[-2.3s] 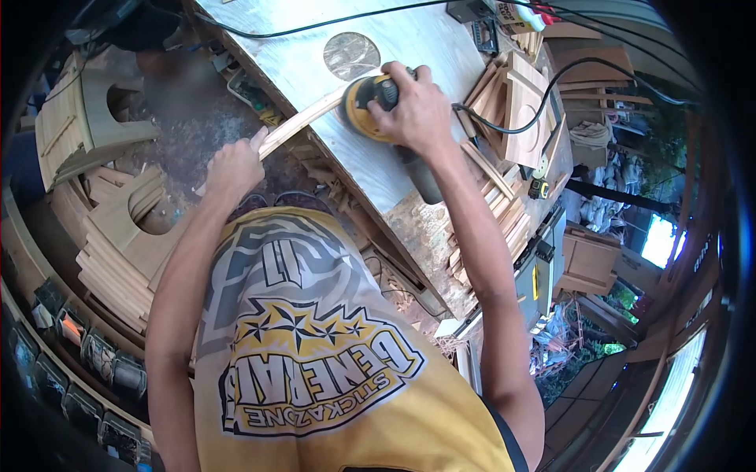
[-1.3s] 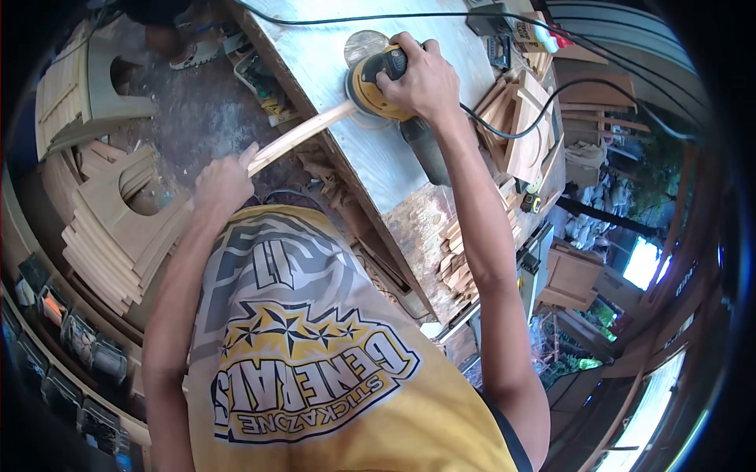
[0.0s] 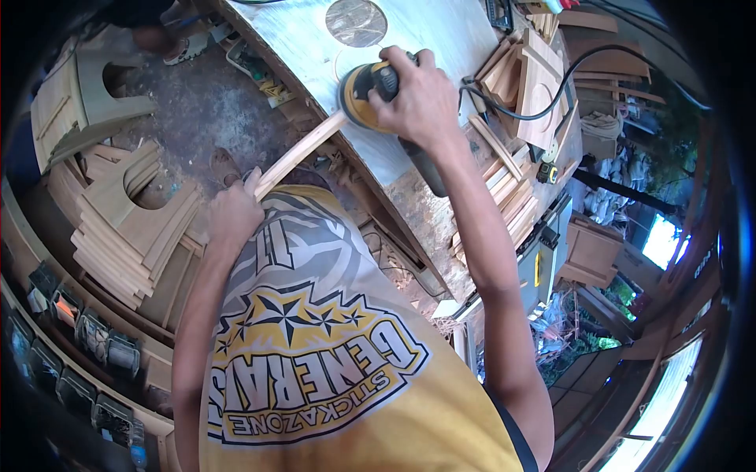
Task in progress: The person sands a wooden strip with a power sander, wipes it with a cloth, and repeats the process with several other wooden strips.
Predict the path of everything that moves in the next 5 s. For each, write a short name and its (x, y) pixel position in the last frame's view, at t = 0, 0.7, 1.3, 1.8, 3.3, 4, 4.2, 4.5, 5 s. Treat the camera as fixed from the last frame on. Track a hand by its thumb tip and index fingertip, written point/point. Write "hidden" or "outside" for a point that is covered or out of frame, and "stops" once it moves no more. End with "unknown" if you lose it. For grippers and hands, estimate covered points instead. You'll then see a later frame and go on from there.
yellow and black power sander: (378, 97) (426, 80) (343, 124) (425, 78) (438, 66) (458, 76) (453, 79) (453, 92) (448, 89)
curved wooden strip: (301, 150) (310, 141) (294, 157) (244, 125) outside stops
curved wooden strip: hidden hidden hidden hidden hidden outside (313, 77) (358, 68) (371, 65)
small pinkish-brown cloth: hidden hidden hidden hidden hidden (211, 55) (239, 162) (287, 98) (338, 68)
left hand: (246, 196)/(255, 169) (247, 202)/(256, 171) (249, 200)/(258, 168) (219, 207)/(193, 180) unknown
right hand: (376, 92)/(386, 56) (422, 64)/(438, 34) (342, 130)/(345, 93) (414, 59)/(438, 30) (424, 60)/(452, 47) (446, 66)/(470, 47) (445, 67)/(467, 47) (445, 83)/(470, 61) (444, 76)/(471, 56)

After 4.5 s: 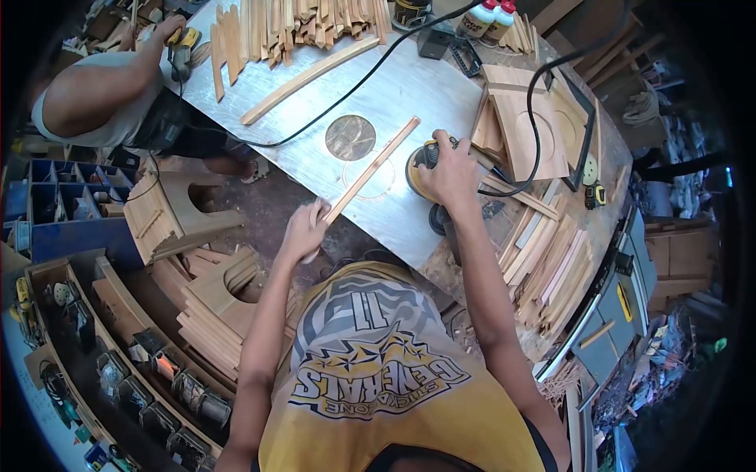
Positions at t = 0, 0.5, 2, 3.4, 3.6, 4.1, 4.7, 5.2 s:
yellow and black power sander: (433, 170) (428, 169) (429, 172) (406, 197) (430, 179) (433, 180) (363, 226) (441, 191)
curved wooden strip: (365, 176) (372, 170) (358, 170) (377, 212) (381, 219) (381, 236) (403, 206) (376, 227)
small pinkish-brown cloth: (319, 215) (347, 182) (330, 216) (340, 243) (343, 255) (333, 269) (333, 260) (329, 264)
left hand: (319, 219)/(321, 206) (361, 214)/(328, 173) (337, 232)/(317, 225) (325, 256)/(321, 250) (331, 268)/(326, 262) (320, 280)/(316, 271) (323, 269)/(319, 261) (317, 275)/(313, 264)
right hand: (424, 165)/(436, 134) (420, 160)/(433, 130) (423, 159)/(433, 129) (397, 190)/(402, 161) (421, 164)/(427, 136) (426, 164)/(431, 136) (347, 242)/(347, 216) (438, 178)/(447, 151)

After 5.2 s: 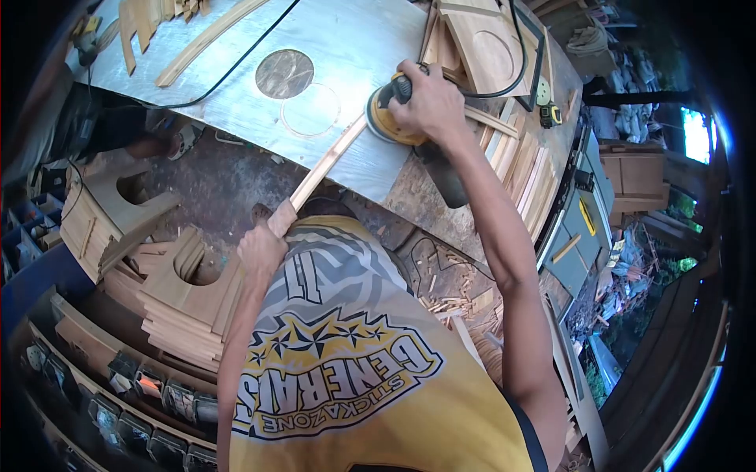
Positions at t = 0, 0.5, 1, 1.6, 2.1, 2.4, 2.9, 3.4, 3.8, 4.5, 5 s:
yellow and black power sander: (399, 113) (385, 104) (318, 171) (316, 178) (310, 175) (375, 132) (331, 170) (402, 114) (417, 90) (316, 169) (402, 103)
curved wooden strip: (325, 166) (323, 170) (316, 194) (391, 118) (385, 110) (335, 173) (309, 195) (320, 166) (315, 175) (306, 192) (229, 175)
small pinkish-brown cloth: (281, 218) (282, 216) (291, 213) (294, 203) (289, 201) (289, 210) (285, 215) (273, 221) (278, 218) (286, 212) (204, 255)
left hand: (271, 234)/(263, 223) (271, 233)/(262, 225) (275, 230)/(270, 225) (276, 218)/(272, 213) (275, 218)/(271, 213) (274, 227)/(269, 221) (275, 227)/(268, 219) (263, 237)/(256, 231) unknown
right hand: (395, 100)/(401, 71) (377, 88)/(380, 60) (310, 177)/(304, 147) (315, 183)/(303, 155) (310, 180)/(296, 152) (371, 125)/(369, 90) (323, 181)/(315, 148) (396, 104)/(400, 72) (411, 74)/(415, 43) (310, 181)/(302, 153) (391, 93)/(397, 54)

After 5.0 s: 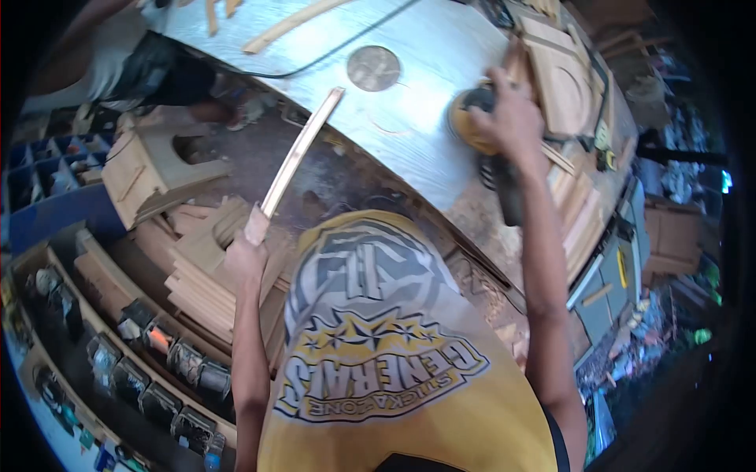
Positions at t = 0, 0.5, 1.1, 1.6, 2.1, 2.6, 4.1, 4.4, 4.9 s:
yellow and black power sander: (484, 120) (461, 117) (477, 118) (489, 101) (497, 103) (499, 106) (486, 122) (432, 134) (405, 130)
curved wooden strip: (297, 153) (338, 110) (340, 90) (382, 99) (391, 110) (386, 113) (354, 159) (365, 154) (366, 165)
small pinkish-brown cloth: (256, 224) (219, 219) (239, 197) (354, 160) (405, 60) (409, 81) (327, 196) (341, 183) (345, 185)
left hand: (264, 237)/(251, 233) (228, 217)/(208, 218) (252, 195)/(238, 184) (370, 174)/(336, 164) (379, 58)/(426, 44) (403, 62)/(427, 74) (322, 208)/(312, 200) (327, 192)/(324, 184) (330, 196)/(327, 187)
right hand: (477, 109)/(486, 74) (455, 102)/(464, 72) (469, 107)/(483, 79) (476, 103)/(491, 77) (484, 100)/(502, 81) (482, 104)/(503, 88) (485, 109)/(498, 70) (429, 125)/(440, 83) (396, 127)/(392, 84)

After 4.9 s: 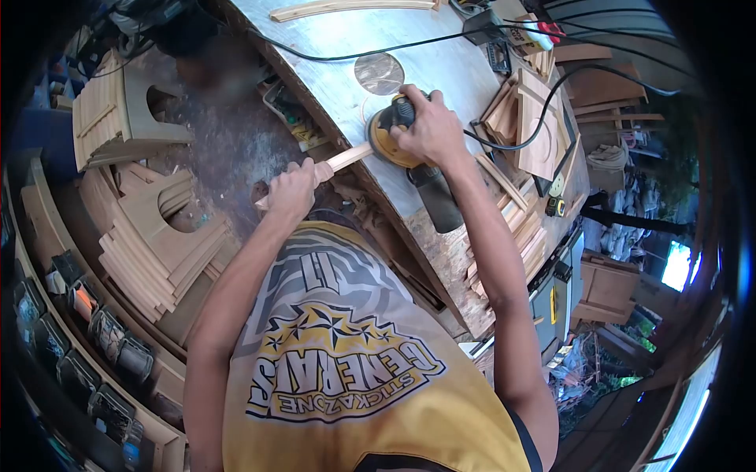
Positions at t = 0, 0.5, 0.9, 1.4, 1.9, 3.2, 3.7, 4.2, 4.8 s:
yellow and black power sander: (402, 132) (390, 146) (449, 124) (430, 121) (382, 155) (461, 140) (412, 154) (397, 166) (445, 134)
curved wooden strip: (346, 158) (346, 166) (357, 157) (356, 163) (346, 188) (355, 175) (348, 187) (334, 191) (284, 64)
small pinkish-brown cloth: (321, 172) (326, 178) (324, 180) (323, 185) (329, 195) (311, 199) (313, 206) (306, 203) (128, 200)
left hand: (304, 179)/(303, 169) (312, 187)/(309, 176) (313, 183)/(308, 178) (310, 191)/(306, 184) (313, 204)/(311, 190) (296, 206)/(294, 195) (298, 211)/(297, 198) (295, 208)/(293, 194) (119, 193)/(107, 176)
right hand: (395, 127)/(403, 89) (390, 149)/(391, 108) (450, 114)/(457, 84) (430, 111)/(437, 81) (380, 160)/(378, 122) (460, 131)/(470, 100) (412, 157)/(414, 121) (387, 176)/(390, 142) (444, 127)/(456, 96)

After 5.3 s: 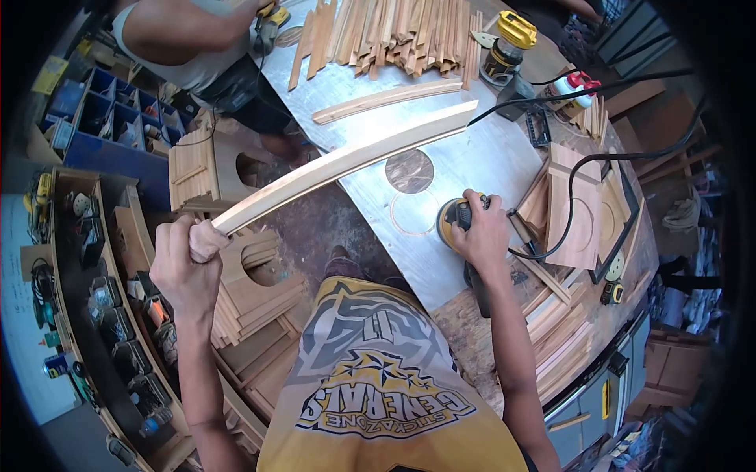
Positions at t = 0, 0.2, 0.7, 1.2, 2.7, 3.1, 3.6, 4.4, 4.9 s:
yellow and black power sander: (463, 225) (464, 222) (445, 208) (424, 205) (464, 190) (467, 189) (471, 187) (501, 191) (479, 202)
curved wooden strip: (343, 162) (363, 166) (380, 237) (379, 244) (397, 109) stops
curved wooden strip: hidden hidden hidden hidden hidden hidden (414, 9) (389, 51) (419, 137)
small pinkish-brown cloth: (207, 240) (244, 220) (337, 256) (340, 258) (340, 44) outside (414, 18) (346, 95) (338, 185)
left hand: (204, 229)/(193, 216) (246, 215)/(239, 197) (327, 262)/(325, 252) (329, 259)/(325, 253) (352, 46)/(336, 29) (421, 1)/outside (426, 16)/(410, 8) (358, 120)/(367, 109) (333, 202)/(349, 180)
right hand: (459, 225)/(467, 192) (462, 224)/(472, 193) (440, 208)/(448, 170) (414, 208)/(413, 168) (456, 187)/(477, 162) (461, 185)/(484, 161) (462, 183)/(487, 160) (461, 153)/(499, 136) (377, 196)/(381, 178)

